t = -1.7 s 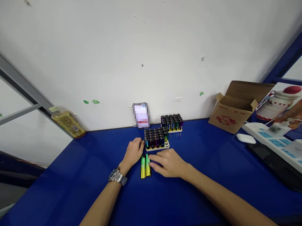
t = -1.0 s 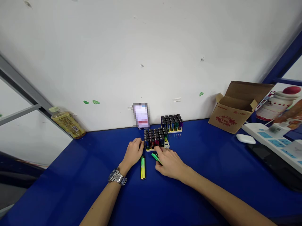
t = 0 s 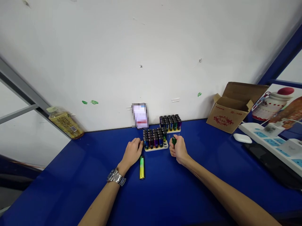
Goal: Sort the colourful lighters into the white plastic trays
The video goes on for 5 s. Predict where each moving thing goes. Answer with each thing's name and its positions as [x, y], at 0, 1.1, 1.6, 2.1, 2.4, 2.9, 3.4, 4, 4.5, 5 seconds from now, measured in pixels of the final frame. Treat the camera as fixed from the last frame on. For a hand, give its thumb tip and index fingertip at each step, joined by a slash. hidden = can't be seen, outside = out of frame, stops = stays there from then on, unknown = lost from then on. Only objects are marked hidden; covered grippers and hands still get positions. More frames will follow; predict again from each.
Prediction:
green-yellow lighter: [174, 141] [173, 141] [173, 137] [167, 138] [166, 139] [165, 137] [165, 137] hidden hidden hidden
green-yellow lighter: [142, 168] [142, 168] [142, 168] [142, 168] [142, 168] [142, 168] [151, 157] [172, 144] stops
right hand: [173, 135]/[174, 146] [173, 138]/[173, 145] [174, 129]/[171, 137] [169, 134]/[166, 134] [167, 136]/[165, 137] [144, 170]/[142, 163] [153, 161]/[147, 150] [172, 135]/[169, 148] [171, 140]/[172, 150] [171, 141]/[172, 149]

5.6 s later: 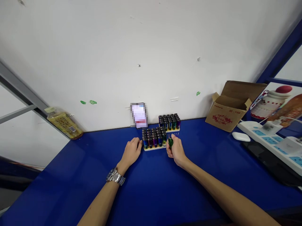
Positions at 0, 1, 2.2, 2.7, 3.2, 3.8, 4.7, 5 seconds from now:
white tray of lighters: [154, 139] [154, 139] [154, 139] [154, 139] [154, 139] [164, 129] [171, 123] [171, 123]
white tray of lighters: [169, 123] [169, 123] [169, 123] [168, 124] [186, 138] [181, 160] [159, 150] [157, 146]
left hand: [141, 141]/[140, 147] [141, 141]/[140, 146] [141, 140]/[139, 146] [138, 137]/[140, 141] [147, 146]/[140, 130] [164, 139]/[156, 122] [147, 138]/[150, 137] [144, 138]/[148, 138]
right hand: [171, 134]/[168, 145] [170, 136]/[166, 136] [172, 129]/[174, 136] [158, 122]/[159, 116] [177, 134]/[175, 127] [172, 166]/[169, 150] [147, 151]/[150, 138] [143, 146]/[149, 136]

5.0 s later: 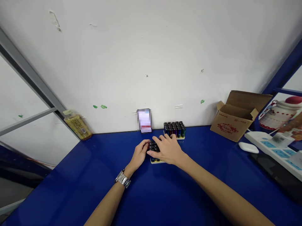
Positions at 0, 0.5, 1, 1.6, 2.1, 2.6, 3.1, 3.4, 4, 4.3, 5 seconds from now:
white tray of lighters: [160, 152] [162, 151] [165, 151] [166, 151] [167, 151] [167, 150] [167, 151] [170, 150] [180, 147] stops
bunch of pink, blue and yellow lighters: hidden hidden hidden [155, 147] [152, 146] [153, 148] [151, 146] [146, 145] [144, 154] stops
left hand: [149, 143]/[152, 143] [156, 162]/[156, 141] [160, 157]/[159, 141] [162, 156]/[161, 141] [158, 147]/[157, 142] [160, 151]/[158, 143] [159, 147]/[154, 143] [152, 141]/[147, 138] [147, 150]/[143, 150] [146, 147]/[141, 151] [146, 151]/[144, 150]
right hand: [147, 151]/[153, 141] [163, 157]/[161, 137] [166, 155]/[163, 142] [167, 155]/[164, 141] [167, 155]/[164, 141] [167, 155]/[164, 141] [167, 155]/[164, 141] [171, 153]/[168, 140] [166, 153]/[163, 148] [147, 161]/[147, 151] [152, 159]/[151, 152]

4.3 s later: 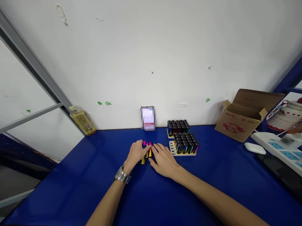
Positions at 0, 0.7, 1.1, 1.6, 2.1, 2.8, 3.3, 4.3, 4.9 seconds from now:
left hand: [149, 144]/[144, 148] [149, 148]/[148, 147] [150, 142]/[148, 145] [146, 143]/[144, 143] [147, 144]/[144, 139] [141, 147]/[143, 143] [135, 150]/[136, 145] [131, 152]/[137, 145] [142, 151]/[142, 142]

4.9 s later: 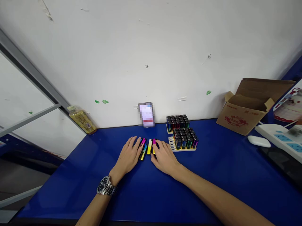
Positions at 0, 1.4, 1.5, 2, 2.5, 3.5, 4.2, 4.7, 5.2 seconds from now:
bunch of pink, blue and yellow lighters: [146, 148] [147, 146] [147, 146] [147, 147] [147, 147] [146, 146] [146, 146] [146, 140] [146, 137]
left hand: [141, 148]/[141, 139] [146, 151]/[144, 139] [145, 151]/[144, 139] [145, 155]/[144, 141] [146, 155]/[147, 150] [145, 156]/[145, 141] [143, 154]/[147, 144] [143, 146]/[147, 139] [137, 146]/[146, 137]
right hand: [154, 153]/[152, 147] [153, 153]/[151, 146] [153, 153]/[152, 145] [153, 154]/[151, 146] [154, 153]/[152, 146] [152, 154]/[151, 143] [149, 154]/[148, 145] [147, 147]/[147, 140] [150, 142]/[147, 138]

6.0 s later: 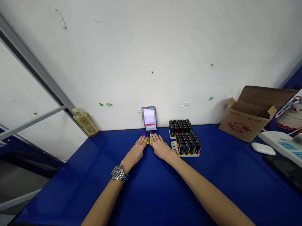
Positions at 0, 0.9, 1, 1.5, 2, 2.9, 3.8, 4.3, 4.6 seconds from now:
bunch of silver, green and gold lighters: hidden [179, 145] [179, 145] [176, 143] [176, 142] [172, 140] [148, 157] [145, 155] [145, 157]
left hand: [141, 147]/[148, 138] [174, 146]/[171, 132] [178, 151]/[172, 131] [187, 152]/[185, 134] [188, 151]/[186, 137] [177, 134]/[173, 131] [153, 148]/[151, 145] [150, 149]/[149, 146] [153, 151]/[152, 148]
right hand: [155, 144]/[149, 136] [152, 171]/[151, 164] [160, 175]/[162, 175] [188, 136]/[184, 132] [188, 137]/[183, 132] [189, 137]/[184, 133] [154, 131]/[149, 126] [151, 143]/[150, 147] [152, 151]/[150, 150]

